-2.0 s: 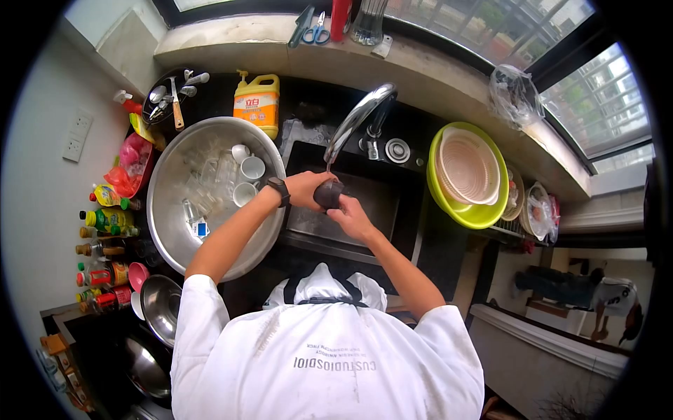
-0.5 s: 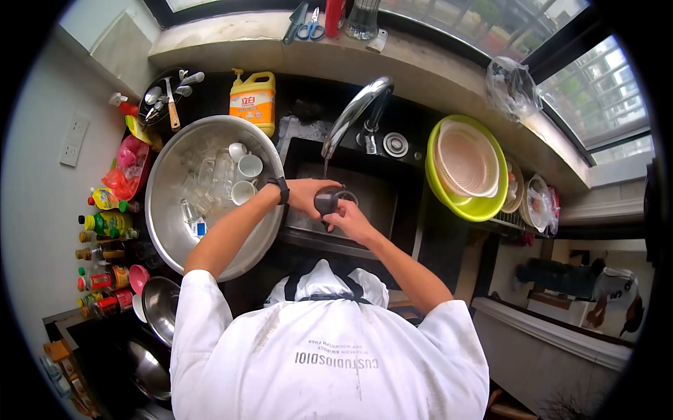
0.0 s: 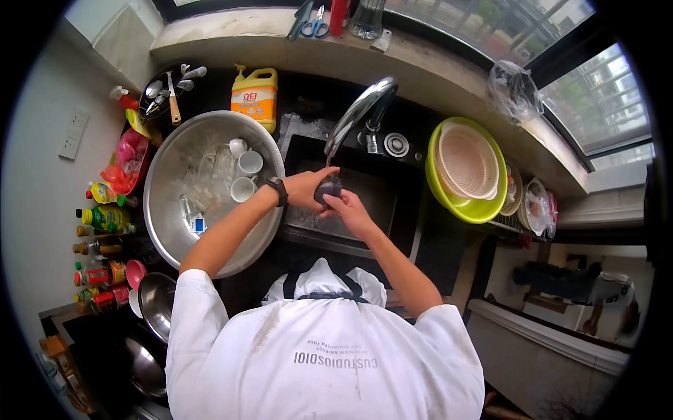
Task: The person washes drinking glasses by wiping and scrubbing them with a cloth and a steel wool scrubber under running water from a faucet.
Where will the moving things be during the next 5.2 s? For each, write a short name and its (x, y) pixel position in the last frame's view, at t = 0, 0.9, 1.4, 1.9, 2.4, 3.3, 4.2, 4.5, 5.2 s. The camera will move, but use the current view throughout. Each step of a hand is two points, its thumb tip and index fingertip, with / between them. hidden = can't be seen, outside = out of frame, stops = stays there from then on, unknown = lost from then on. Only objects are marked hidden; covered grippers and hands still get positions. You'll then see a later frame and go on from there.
left hand: (319, 206)/(339, 162) (319, 196)/(342, 161) (317, 210)/(334, 184) (322, 202)/(345, 173) (321, 213)/(344, 184) (327, 193)/(323, 162) (335, 207)/(338, 174) (334, 206)/(338, 173) (326, 182)/(325, 163)
right hand: (325, 197)/(318, 195) (333, 184)/(327, 183) (323, 217)/(320, 204) (342, 191)/(329, 187) (329, 213)/(320, 207) (324, 213)/(328, 192) (351, 195)/(336, 182) (337, 200)/(332, 183) (322, 213)/(328, 195)

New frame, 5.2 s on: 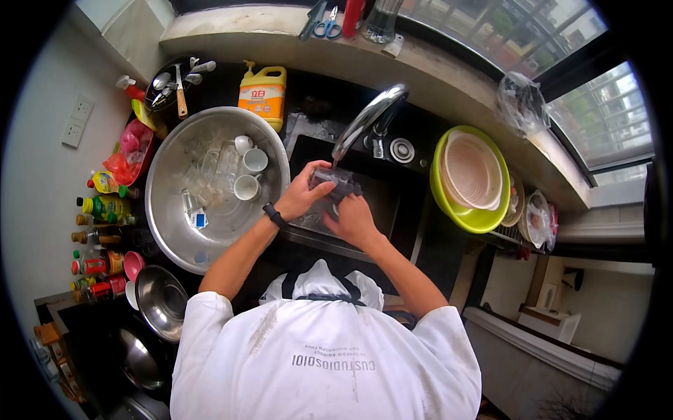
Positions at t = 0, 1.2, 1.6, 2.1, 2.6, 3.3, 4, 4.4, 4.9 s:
clear drinking glass: (328, 181) (332, 195) (332, 195) (331, 199) (330, 200) (326, 195) (326, 175) (336, 181) (330, 178)
dark gray cloth: (343, 191) (341, 199) (337, 203) (340, 203) (340, 204) (349, 205) (357, 198) (348, 189) (339, 179)
left hand: (332, 186)/(331, 166) (333, 205)/(336, 172) (335, 210)/(342, 181) (330, 212)/(336, 184) (331, 218)/(334, 189) (332, 206)/(328, 179) (322, 164)/(323, 164) (331, 167)/(342, 162) (321, 163)/(330, 156)
right hand: (326, 216)/(332, 198) (338, 209)/(332, 195) (356, 190)/(336, 187) (360, 191)/(333, 190) (361, 192)/(332, 193) (365, 195)/(342, 191) (351, 221)/(355, 199) (339, 213)/(339, 190) (328, 203)/(328, 183)

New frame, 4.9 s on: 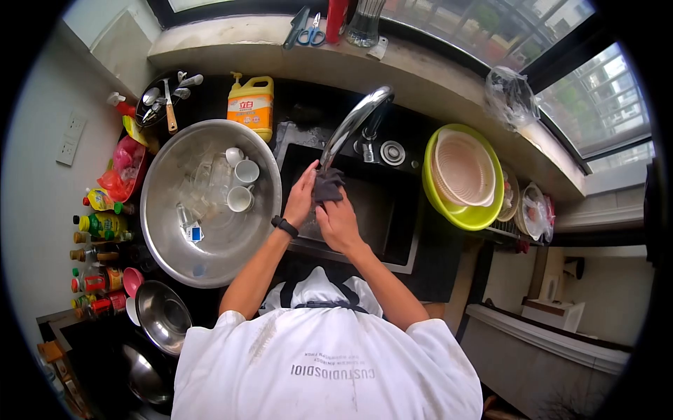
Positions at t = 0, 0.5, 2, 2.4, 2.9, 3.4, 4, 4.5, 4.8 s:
clear drinking glass: (321, 185) (319, 192) (316, 194) (323, 198) (325, 205) (322, 200) (324, 196) (325, 193) (330, 193)
dark gray cloth: (329, 186) (349, 195) (358, 204) (351, 198) (340, 205) (339, 213) (336, 203) (341, 195) (341, 197)
left hand: (311, 171)/(319, 163) (332, 205)/(325, 179) (328, 209)/(324, 179) (329, 212)/(333, 180) (329, 216)/(342, 185) (324, 203)/(319, 176) (331, 201)/(322, 179) (326, 190)/(323, 181) (341, 207)/(333, 176)
right hand: (319, 210)/(319, 190) (343, 214)/(346, 187) (362, 215)/(359, 194) (343, 212)/(351, 186) (340, 201)/(336, 191) (352, 200)/(338, 192) (344, 183)/(338, 181) (336, 193)/(341, 185) (348, 186)/(332, 185)

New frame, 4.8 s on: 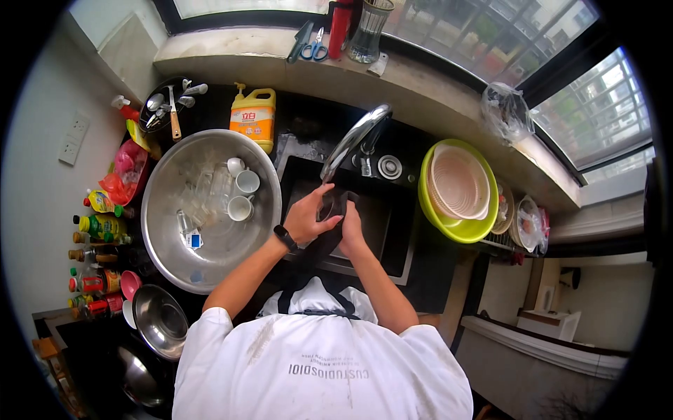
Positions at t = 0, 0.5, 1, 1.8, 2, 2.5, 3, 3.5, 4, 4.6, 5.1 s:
clear drinking glass: (329, 206) (307, 192) (323, 208) (328, 214) (326, 213) (330, 210) (328, 207) (329, 206) (330, 207) (328, 202) (332, 211)
dark gray cloth: (339, 210) (350, 208) (358, 212) (342, 211) (335, 207) (338, 210) (341, 213) (340, 222) (341, 223) (339, 203) (349, 211)
left hand: (340, 219)/(332, 189) (296, 176)/(317, 176) (305, 182)/(327, 196) (322, 199)/(327, 193) (319, 196)/(324, 193) (325, 198)/(325, 190) (321, 198)/(321, 188) (326, 199)/(321, 182) (326, 200)/(321, 182) (321, 190)/(319, 192) (327, 219)/(327, 202)
right hand: (346, 199)/(331, 198) (374, 201)/(351, 193) (381, 211)/(367, 195) (343, 200)/(333, 193) (332, 209)/(331, 194) (336, 208)/(333, 192) (337, 217)/(334, 198) (342, 223)/(334, 215) (343, 225)/(338, 216) (332, 206)/(333, 186) (363, 191)/(348, 185)

